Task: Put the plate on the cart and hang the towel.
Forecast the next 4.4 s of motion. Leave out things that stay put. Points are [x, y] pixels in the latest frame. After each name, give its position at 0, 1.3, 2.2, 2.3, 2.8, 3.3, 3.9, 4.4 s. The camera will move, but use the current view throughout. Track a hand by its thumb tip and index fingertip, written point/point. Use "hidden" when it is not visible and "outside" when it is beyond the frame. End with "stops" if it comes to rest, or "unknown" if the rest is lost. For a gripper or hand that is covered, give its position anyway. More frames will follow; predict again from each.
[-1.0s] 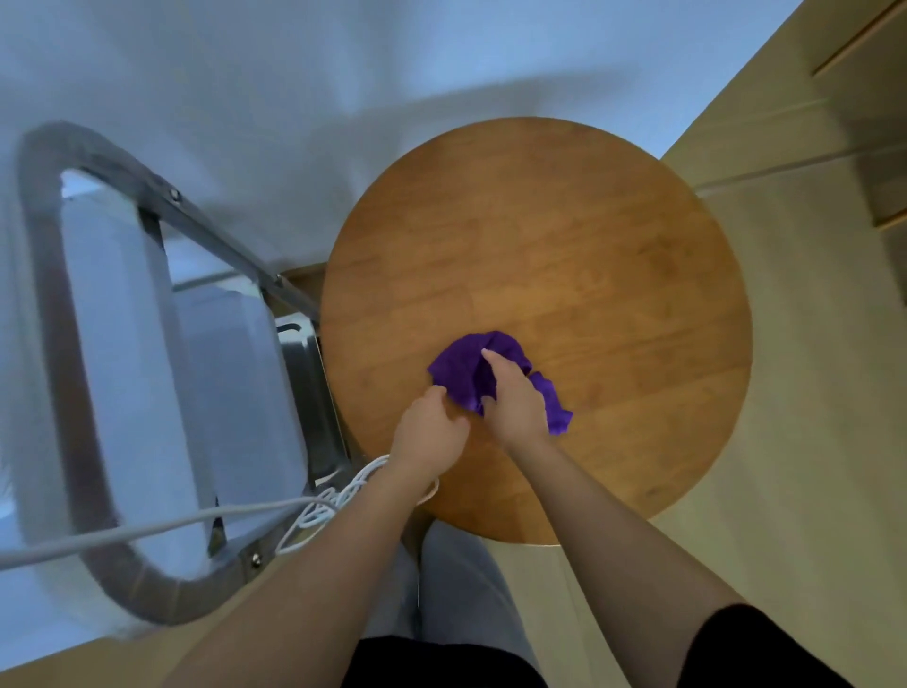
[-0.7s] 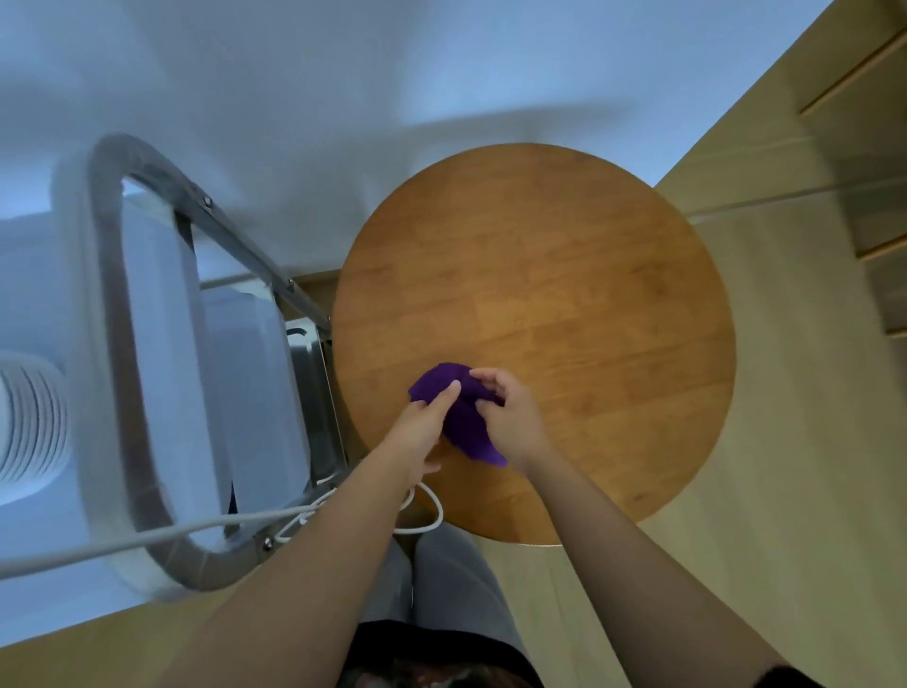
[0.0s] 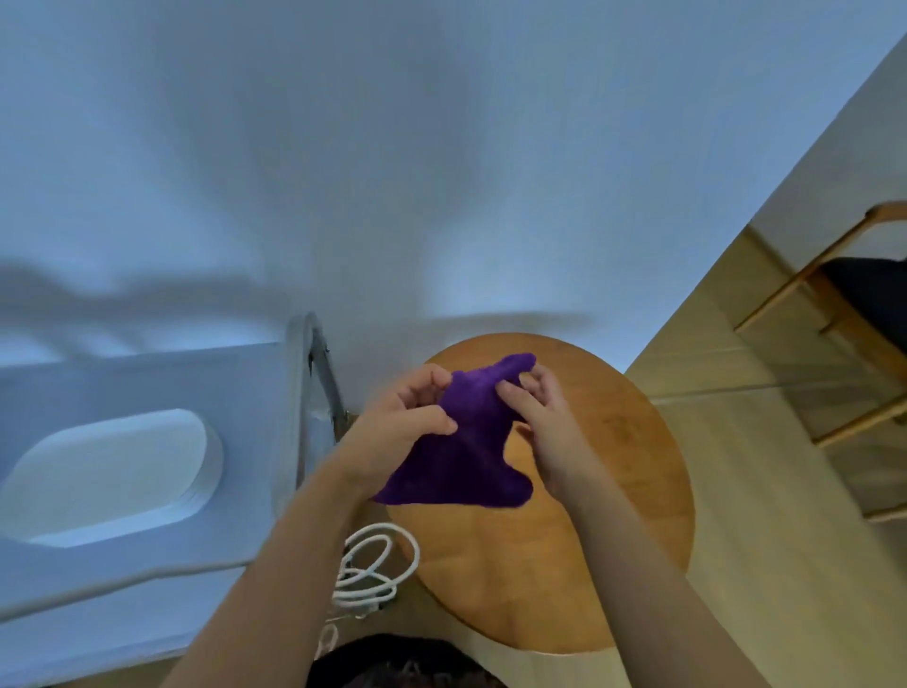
purple towel: [465, 441] [208, 497] [343, 477] [362, 479] [343, 419] [232, 427] [283, 413] [291, 416]
left hand: [453, 428]/[466, 405] [90, 381]/[95, 332] [243, 324]/[247, 363] [276, 356]/[279, 381] [283, 404]/[300, 401] [154, 473]/[169, 460] [302, 444]/[284, 451] [264, 464]/[255, 457]
right hand: [491, 381]/[505, 357] [289, 383]/[264, 390] [362, 368]/[390, 370] [422, 384]/[435, 383] [406, 305]/[408, 308] [213, 341]/[205, 350] [292, 337]/[299, 329] [270, 329]/[285, 335]

